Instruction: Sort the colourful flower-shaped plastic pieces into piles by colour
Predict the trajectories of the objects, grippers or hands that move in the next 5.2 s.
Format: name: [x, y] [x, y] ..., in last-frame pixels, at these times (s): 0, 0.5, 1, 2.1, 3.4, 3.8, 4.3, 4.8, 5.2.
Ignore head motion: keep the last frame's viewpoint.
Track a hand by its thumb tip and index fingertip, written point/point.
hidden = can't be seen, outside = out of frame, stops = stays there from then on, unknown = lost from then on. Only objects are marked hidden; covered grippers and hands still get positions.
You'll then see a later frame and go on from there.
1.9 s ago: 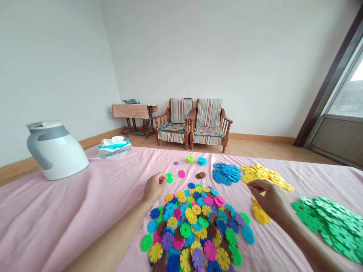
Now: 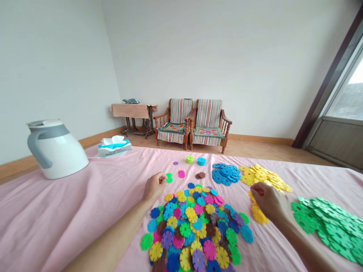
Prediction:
brown flower piece: hidden hidden hidden hidden [217, 190] [202, 174] stops
brown flower piece: hidden hidden hidden hidden [208, 214] [208, 214] [208, 214] [208, 211] [207, 177]
right hand: [252, 190]/[250, 192] [233, 195]/[230, 198] [210, 213]/[207, 214] [236, 198]/[234, 199] [219, 190]/[217, 192] [203, 171]/[205, 168] [210, 196]/[208, 197] [215, 215]/[208, 212] [207, 181]/[206, 179]

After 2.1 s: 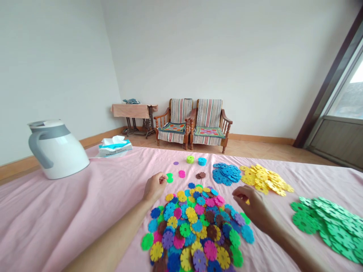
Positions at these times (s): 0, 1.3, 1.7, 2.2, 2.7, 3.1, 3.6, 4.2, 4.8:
brown flower piece: hidden [218, 190] [202, 174] [201, 175] [201, 175] [201, 175] hidden hidden hidden
brown flower piece: hidden [208, 214] [208, 214] [208, 214] [209, 211] [208, 177] [203, 177] stops
right hand: [237, 198]/[235, 199] [220, 190]/[218, 192] [204, 171]/[205, 168] [211, 196]/[209, 197] [215, 215]/[209, 212] [207, 181]/[207, 179] [208, 183]/[208, 185] [218, 237]/[212, 233] [215, 223]/[211, 227]

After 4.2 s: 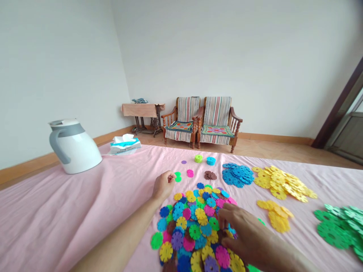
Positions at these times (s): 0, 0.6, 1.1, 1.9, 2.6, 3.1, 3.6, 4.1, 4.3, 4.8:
brown flower piece: [222, 236] [222, 230] [214, 177] [214, 177] [214, 177] [214, 177] [214, 177] hidden hidden hidden
brown flower piece: hidden hidden hidden hidden hidden hidden [211, 202] [211, 198] [213, 180] [216, 180]
left hand: [172, 180]/[176, 179] [172, 180]/[176, 179] [173, 179]/[177, 179] [193, 187]/[200, 190] [192, 195]/[200, 196] [198, 204]/[206, 203] [189, 187]/[194, 190] [184, 181]/[188, 184] stops
right hand: [231, 241]/[224, 237] [227, 227]/[223, 230] [220, 174]/[218, 176] [208, 194]/[202, 189] [221, 195]/[214, 195] [216, 200]/[211, 200] [217, 205]/[211, 203] [216, 197]/[215, 195] [217, 180]/[216, 180] [224, 206]/[218, 202]

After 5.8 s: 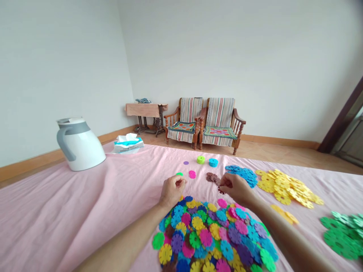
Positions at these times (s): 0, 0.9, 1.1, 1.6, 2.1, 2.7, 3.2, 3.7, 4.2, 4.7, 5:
brown flower piece: hidden hidden hidden [246, 260] [244, 248] [215, 180] [216, 180] [216, 180] hidden hidden hidden
purple flower piece: hidden hidden hidden hidden hidden hidden hidden hidden hidden [227, 224] [206, 184]
left hand: [184, 181]/[188, 185] [185, 182]/[189, 185] [185, 181]/[189, 185] [185, 181]/[189, 185] [185, 182]/[189, 186] [185, 182]/[188, 186] [185, 182]/[188, 186] [184, 181]/[188, 184] [209, 206]/[214, 207] [229, 228]/[234, 227] [203, 182]/[207, 184]
right hand: [224, 190]/[223, 190] [262, 265]/[243, 250] [251, 245]/[243, 242] outside/[241, 269] [254, 251]/[246, 255] [219, 181]/[217, 182] [242, 214]/[245, 221] [233, 235]/[224, 215] [234, 223]/[227, 217] [246, 207]/[243, 209] [246, 207]/[242, 208]

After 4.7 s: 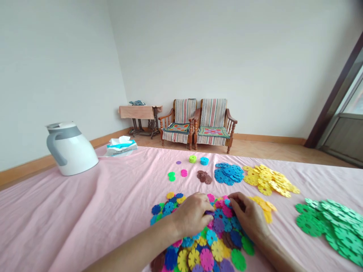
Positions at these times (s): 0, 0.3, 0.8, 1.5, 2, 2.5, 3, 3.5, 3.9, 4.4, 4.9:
purple flower piece: [209, 214] [194, 181] [178, 164] [179, 164] [179, 164] [179, 164] [179, 164] hidden hidden hidden hidden
purple flower piece: hidden hidden hidden hidden hidden [209, 201] [206, 199] [184, 173] [177, 163] stops
left hand: [214, 219]/[218, 218] [192, 180]/[196, 181] [178, 158]/[176, 157] [208, 211]/[211, 202] [208, 201]/[207, 203] [208, 201]/[213, 202] [207, 201]/[212, 202] [185, 171]/[185, 169] [174, 158]/[173, 157] [179, 191]/[184, 193] [168, 191]/[172, 191]
right hand: [230, 200]/[228, 202] [230, 199]/[227, 201] [229, 199]/[227, 202] [230, 199]/[228, 201] [230, 199]/[227, 202] [230, 199]/[227, 202] [230, 199]/[227, 201] [229, 199]/[226, 202] [228, 198]/[226, 202] [223, 204]/[219, 203] [228, 220]/[219, 206]

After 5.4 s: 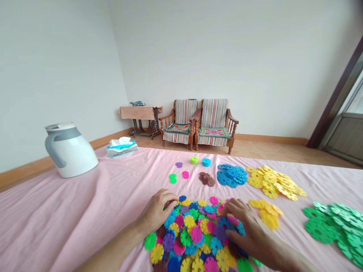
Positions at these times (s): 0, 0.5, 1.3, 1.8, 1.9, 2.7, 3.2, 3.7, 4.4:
blue flower piece: [224, 222] [241, 177] hidden hidden hidden hidden hidden hidden hidden
pink flower piece: [214, 200] [214, 200] [214, 200] [214, 200] [214, 200] [214, 200] [214, 199] [196, 185] [185, 179]
left hand: [176, 202]/[182, 204] [175, 202]/[181, 204] [176, 202]/[181, 204] [175, 202]/[181, 203] [175, 202]/[181, 203] [175, 202]/[181, 204] [174, 202]/[180, 203] [162, 191]/[167, 190] [162, 193]/[168, 193]
right hand: [231, 230]/[223, 221] [237, 174]/[239, 175] [237, 215]/[236, 215] [239, 225]/[237, 224] [238, 223]/[239, 222] [232, 227]/[227, 222] [217, 200]/[215, 200] [200, 183]/[200, 186] [195, 190]/[193, 193]

